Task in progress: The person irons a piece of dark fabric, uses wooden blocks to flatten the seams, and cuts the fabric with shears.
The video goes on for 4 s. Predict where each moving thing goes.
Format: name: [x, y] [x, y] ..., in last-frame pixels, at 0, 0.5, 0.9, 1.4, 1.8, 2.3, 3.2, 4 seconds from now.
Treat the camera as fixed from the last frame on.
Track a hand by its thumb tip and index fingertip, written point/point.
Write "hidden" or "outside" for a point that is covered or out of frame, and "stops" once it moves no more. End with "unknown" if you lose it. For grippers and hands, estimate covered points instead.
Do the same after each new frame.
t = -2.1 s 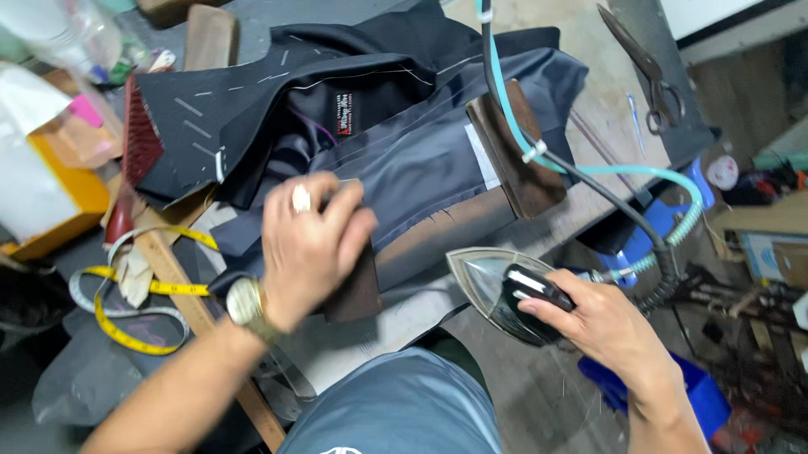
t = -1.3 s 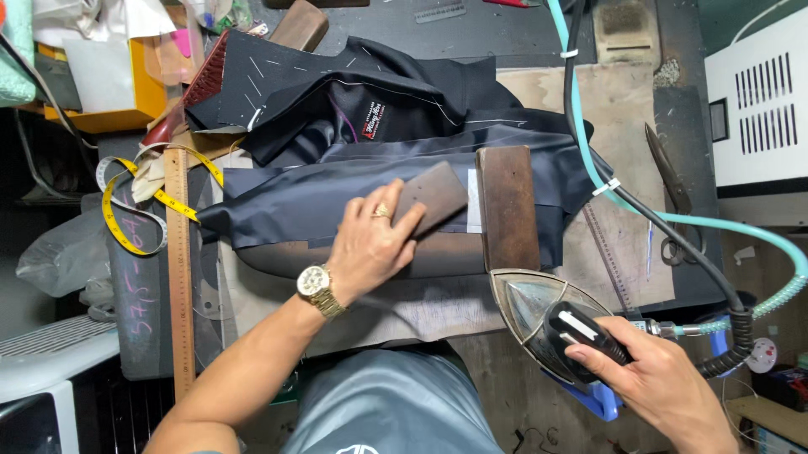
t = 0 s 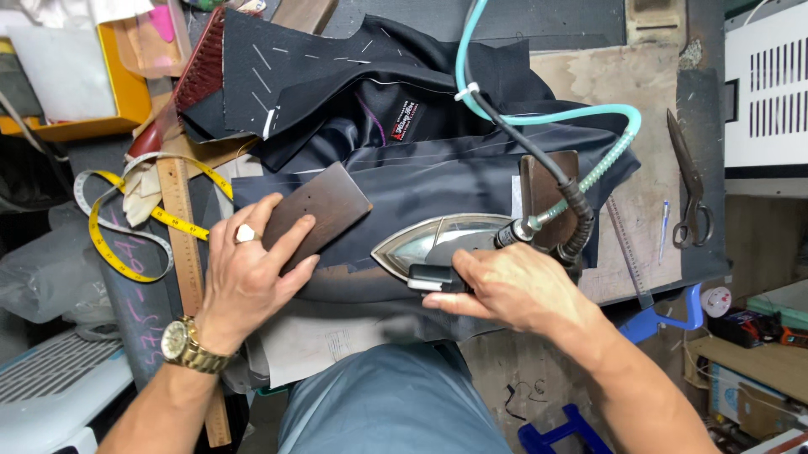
steam iron with black handle: [448, 256] [478, 317] [501, 376] [573, 411] [639, 343] [716, 239] [722, 65] [695, 1]
dark wooden pressing block: [313, 217] [481, 234] [476, 233] [325, 231] [460, 223] [316, 240] [316, 247] [299, 323]
left hand: [316, 253]/[312, 220] [464, 257]/[488, 229] [456, 262]/[480, 235] [328, 271]/[322, 239] [459, 263]/[459, 232] [346, 262]/[318, 242] [350, 264]/[318, 251] [332, 323]/[300, 327]
right hand: [429, 302]/[473, 282] [457, 359]/[497, 343] [498, 396]/[540, 401] [599, 424]/[608, 430] [680, 343]/[679, 344] [743, 222]/[751, 236] [755, 5]/[759, 46] [674, 27]/outside

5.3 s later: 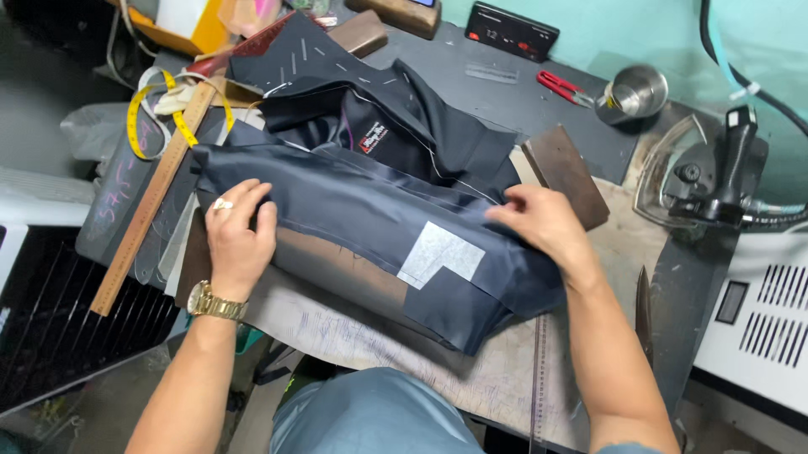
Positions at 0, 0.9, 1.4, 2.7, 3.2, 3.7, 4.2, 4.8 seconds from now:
steam iron with black handle: [692, 177] [692, 177] [692, 177] [692, 177] [692, 177] [680, 181] [723, 196] [356, 243]
brown wooden pressing block: [566, 177] [566, 177] [566, 177] [398, 170] [421, 179] [426, 174] stops
dark navy jacket with satin lining: [366, 189] [360, 199] [355, 233] [369, 238] stops
left hand: [273, 201]/[274, 186] [373, 228]/[377, 204] [232, 290]/[249, 280] [357, 283]/[338, 257] [348, 281]/[332, 259] [337, 262]/[314, 238] [346, 283]/[305, 251] [350, 288]/[298, 259]
right hand: [494, 212]/[508, 197] [465, 271]/[448, 257] [394, 406]/[403, 386] [396, 190]/[397, 165] [447, 188]/[445, 164] [675, 209]/[702, 169] [756, 155]/[777, 160] [385, 233]/[415, 215]

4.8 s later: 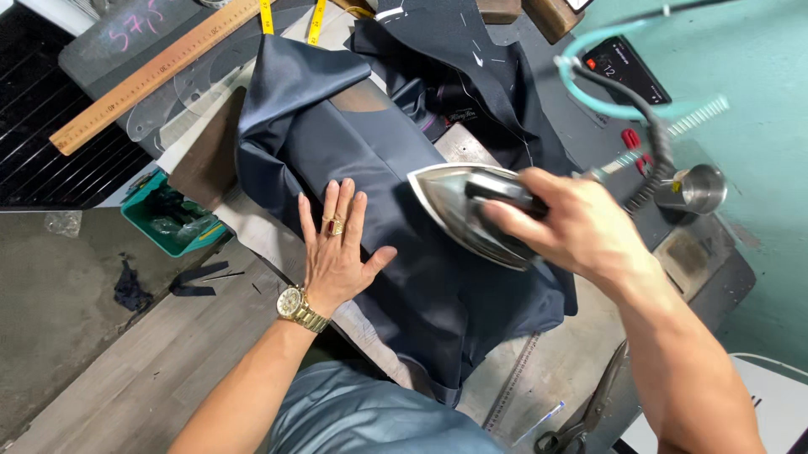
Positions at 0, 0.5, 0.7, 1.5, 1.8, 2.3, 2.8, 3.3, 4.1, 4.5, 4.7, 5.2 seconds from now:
steam iron with black handle: [482, 212] [458, 204] [531, 237] [684, 283] [690, 284] [700, 290] stops
dark wooden pressing block: [210, 156] [210, 156] [210, 156] [198, 161] [376, 160] [412, 168] [403, 172] stops
left hand: [396, 247]/[362, 194] [398, 247]/[361, 193] [398, 249]/[360, 196] [217, 194]/[183, 163] [373, 209]/[360, 175] [409, 214]/[413, 187] [443, 290]/[439, 252] [446, 295]/[442, 261] [451, 285]/[459, 265] [459, 298]/[465, 279] [455, 305]/[464, 290] [447, 306]/[459, 303]
right hand: [494, 213]/[524, 209] [446, 205]/[491, 190] [528, 216]/[570, 229] [736, 252]/[718, 272] [676, 295]/[702, 283] [665, 302]/[700, 276] [456, 304]/[460, 290] [459, 316]/[468, 301] [453, 312]/[458, 298] [460, 318]/[466, 305] [502, 326]/[507, 319] [675, 304]/[700, 297]

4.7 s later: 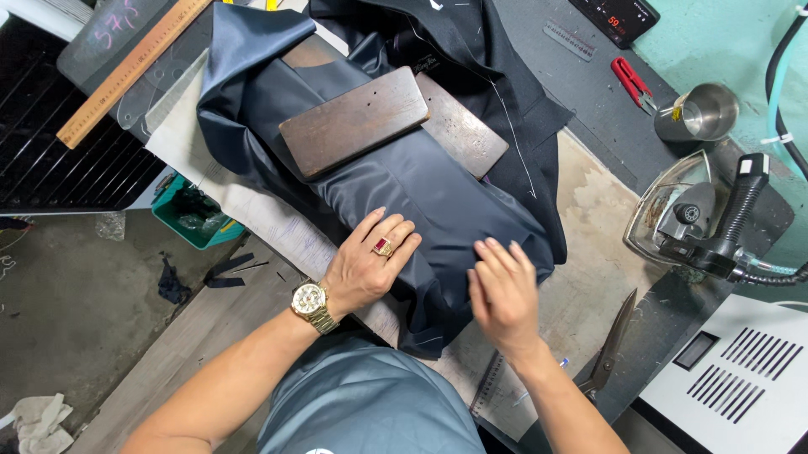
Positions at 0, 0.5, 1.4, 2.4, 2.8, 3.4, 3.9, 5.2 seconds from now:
steam iron with black handle: [689, 216] [689, 216] [689, 216] [536, 224] [431, 202] [527, 275] [420, 198] [695, 232]
left hand: [408, 248]/[419, 234] [398, 249]/[412, 246] [405, 257]/[409, 249] [401, 251]/[364, 206] [401, 253]/[349, 206] [400, 256]/[350, 208] [399, 259]/[338, 210] [386, 252]/[338, 213]
right hand: [467, 271]/[471, 262] [672, 239]/[698, 227] [674, 237]/[692, 229] [560, 202]/[573, 198] [410, 200]/[456, 192] [524, 279]/[563, 273] [405, 214]/[448, 195] [753, 194]/[739, 212]

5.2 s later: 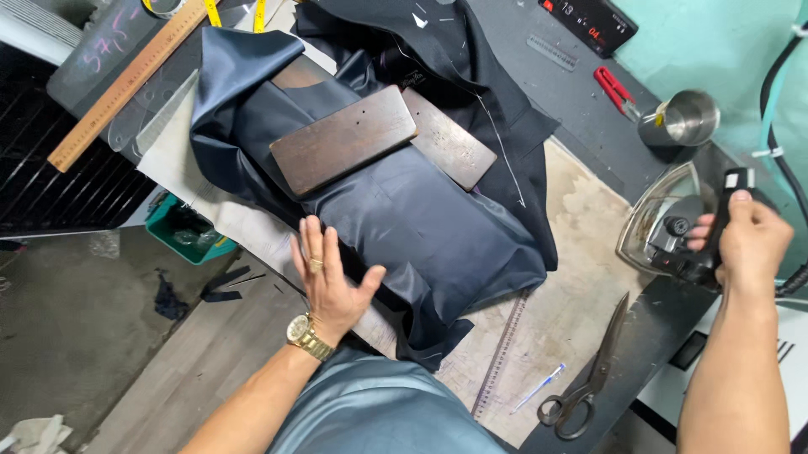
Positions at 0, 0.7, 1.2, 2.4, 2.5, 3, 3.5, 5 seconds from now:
steam iron with black handle: [682, 230] [677, 223] [671, 222] [671, 222] [671, 222] [684, 224] [673, 167] [364, 54]
dark wooden pressing block: [343, 140] [417, 176] [412, 204] stops
dark navy jacket with satin lining: [389, 179] [389, 179] [389, 179] [378, 164] stops
left hand: [379, 263]/[330, 227] [404, 217]/[419, 171] [407, 225]/[391, 188] [271, 120]/[261, 105] [283, 122]/[277, 101] [291, 127]/[276, 99] [296, 146]/[260, 99] [298, 162]/[226, 109]
right hand: [735, 191]/[723, 209] [659, 260]/[677, 237] [659, 256]/[680, 231] [661, 258]/[686, 233] [660, 256]/[685, 231] [711, 216]/[748, 202] [726, 138]/[726, 179] [357, 34]/[403, 23]

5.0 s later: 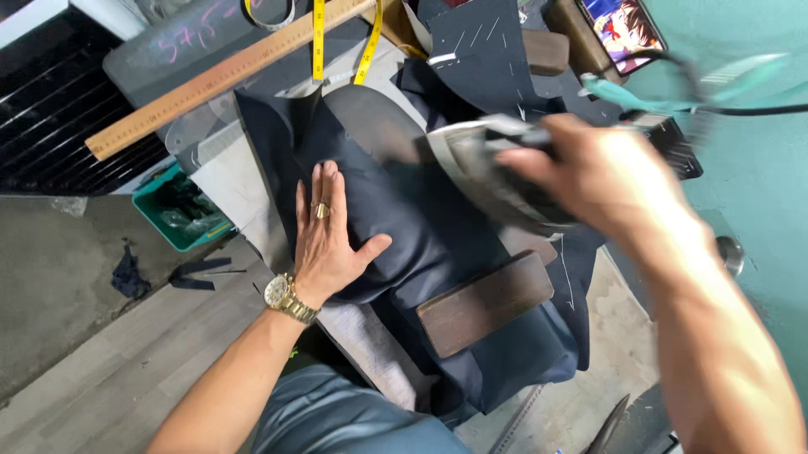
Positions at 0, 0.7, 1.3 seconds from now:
steam iron with black handle: [505, 174] [689, 378] [691, 352]
dark wooden pressing block: [485, 303] [491, 302] [435, 188]
left hand: [391, 239]/[338, 174] [475, 325]/[472, 291] [441, 232]/[446, 197]
right hand: [515, 165]/[557, 165] [739, 348]/[725, 376] [694, 364]/[709, 361]

